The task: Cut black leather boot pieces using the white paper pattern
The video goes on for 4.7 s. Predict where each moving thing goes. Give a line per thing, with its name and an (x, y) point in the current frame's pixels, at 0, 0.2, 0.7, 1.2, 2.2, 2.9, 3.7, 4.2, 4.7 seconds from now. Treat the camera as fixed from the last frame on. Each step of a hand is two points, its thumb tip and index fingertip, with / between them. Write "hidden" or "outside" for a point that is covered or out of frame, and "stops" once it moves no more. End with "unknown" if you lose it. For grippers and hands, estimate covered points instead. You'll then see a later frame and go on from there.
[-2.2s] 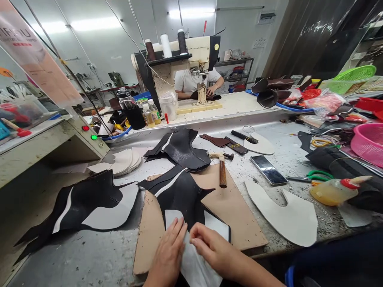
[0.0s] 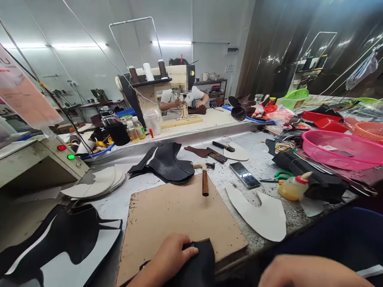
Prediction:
black leather boot piece with white lining: (189, 269) (196, 264) (200, 262) (197, 264) (202, 267) (202, 271) (200, 276) (199, 277) (195, 280)
small hammer with tape-wrapped head: (205, 176) (205, 176) (222, 167) (221, 248) (209, 226) (209, 228) (207, 234) (204, 238) (204, 243)
left hand: (194, 247)/(192, 253) (195, 240)/(196, 244) (194, 237)/(196, 236) (192, 222)/(199, 223) (197, 238)/(200, 238) (194, 241)/(199, 239) (190, 246)/(197, 242) (192, 249)/(196, 245) (184, 250)/(189, 246)
right hand: outside/(254, 276) (210, 183)/(211, 183) (216, 174)/(220, 179) (226, 262)/(221, 253) (211, 233)/(209, 232) (211, 236)/(210, 236) (210, 243)/(207, 238) (209, 246)/(204, 239) (210, 252)/(206, 245)

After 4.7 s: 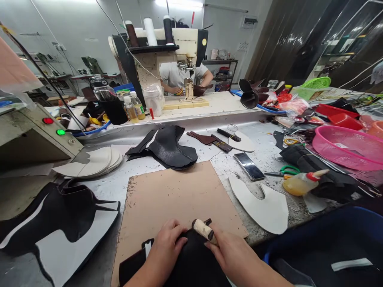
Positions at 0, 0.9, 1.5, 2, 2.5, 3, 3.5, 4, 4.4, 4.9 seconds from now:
black leather boot piece with white lining: (193, 265) (185, 274) (174, 280) outside outside outside outside outside outside outside
small hammer with tape-wrapped head: (205, 232) (196, 236) (189, 239) (182, 248) (169, 246) (158, 262) (165, 260) (160, 258) (165, 252) (156, 263)
left hand: (183, 236)/(188, 233) (177, 245)/(183, 242) (162, 257)/(169, 253) (150, 265)/(156, 260) (143, 271)/(147, 269) (138, 264)/(130, 266) (137, 265)/(142, 262) (129, 282)/(140, 271) (129, 282)/(140, 274) (126, 280)/(131, 271)
right hand: (210, 242)/(206, 234) (203, 247)/(198, 239) (194, 251)/(190, 244) (186, 260)/(183, 255) (171, 261)/(168, 255) (162, 275)/(161, 272) (171, 276)/(167, 270) (158, 274)/(154, 268) (154, 272)/(151, 266) (159, 274)/(158, 278)

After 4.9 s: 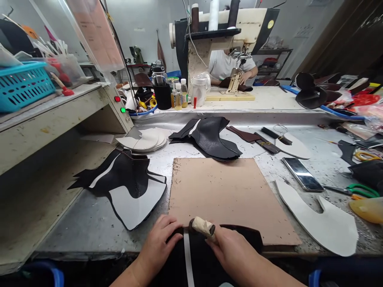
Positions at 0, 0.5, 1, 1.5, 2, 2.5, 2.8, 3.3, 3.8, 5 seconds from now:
small hammer with tape-wrapped head: (203, 228) (199, 225) (195, 227) (195, 232) (196, 218) (206, 237) (209, 231) (210, 232) (210, 232) (201, 211)
left hand: (180, 232)/(183, 227) (181, 236)/(185, 230) (183, 240)/(186, 235) (180, 237)/(182, 234) (180, 242)/(184, 243) (184, 229)/(186, 233) (188, 216)/(187, 223) (184, 223)/(188, 221) (183, 223)/(190, 220) (184, 228)/(188, 224)
right hand: (208, 237)/(205, 240) (205, 234)/(203, 235) (202, 234)/(199, 236) (204, 240)/(202, 242) (199, 230)/(193, 229) (217, 250)/(211, 247) (221, 243)/(213, 235) (223, 243)/(212, 234) (223, 242)/(214, 236) (205, 222)/(201, 221)

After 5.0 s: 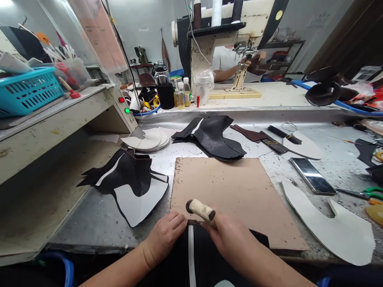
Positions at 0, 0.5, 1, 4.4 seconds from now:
black leather boot piece with white lining: (205, 259) (204, 260) (202, 258) (127, 173)
small hammer with tape-wrapped head: (202, 211) (192, 219) (201, 214) hidden
left hand: (185, 227)/(189, 223) (184, 223)/(183, 226) (186, 228)/(175, 226) (223, 131)/(224, 132)

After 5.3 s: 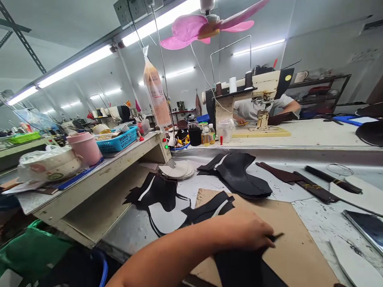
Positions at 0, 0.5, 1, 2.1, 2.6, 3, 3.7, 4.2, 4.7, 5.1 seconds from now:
black leather boot piece with white lining: (236, 251) (246, 275) outside outside (278, 286) outside outside outside outside outside
small hammer with tape-wrapped head: hidden hidden (294, 256) (299, 284) (296, 249) (286, 251) (287, 255) (276, 254) (281, 259) (271, 255)
left hand: (279, 252)/(266, 242) (262, 246)/(261, 246) (261, 249)/(263, 250) (257, 251)/(262, 253) (264, 251)/(269, 249) (262, 251)/(269, 250) (259, 253)/(265, 257) (251, 251)/(257, 259) (250, 255)/(252, 259) (245, 259)/(249, 261)

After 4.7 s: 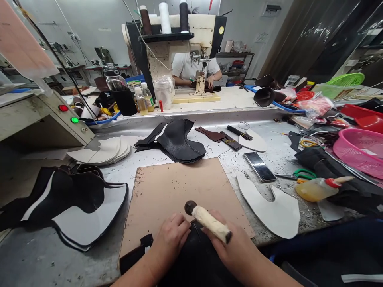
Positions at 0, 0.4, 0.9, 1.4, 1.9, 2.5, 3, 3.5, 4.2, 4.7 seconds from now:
black leather boot piece with white lining: (196, 259) (191, 264) (202, 254) (202, 255) (189, 264) (180, 275) (174, 277) (173, 278) (173, 280) (170, 283)
small hammer with tape-wrapped head: (209, 222) (201, 226) (215, 221) (216, 215) (204, 230) (186, 240) (175, 241) (178, 242) (180, 237) (173, 242)
left hand: (187, 229)/(189, 232) (182, 240)/(186, 238) (195, 222)/(200, 221) (188, 230)/(195, 226) (178, 238)/(185, 235) (168, 247)/(173, 243) (155, 245)/(149, 247) (155, 246)/(164, 245) (154, 252)/(161, 249) (149, 255)/(155, 249)
right hand: (211, 231)/(204, 225) (201, 237)/(195, 228) (219, 227)/(215, 221) (217, 230)/(214, 226) (206, 238)/(203, 233) (193, 248)/(189, 240) (182, 254)/(180, 250) (183, 253)/(181, 249) (177, 251)/(173, 245) (177, 253)/(177, 253)

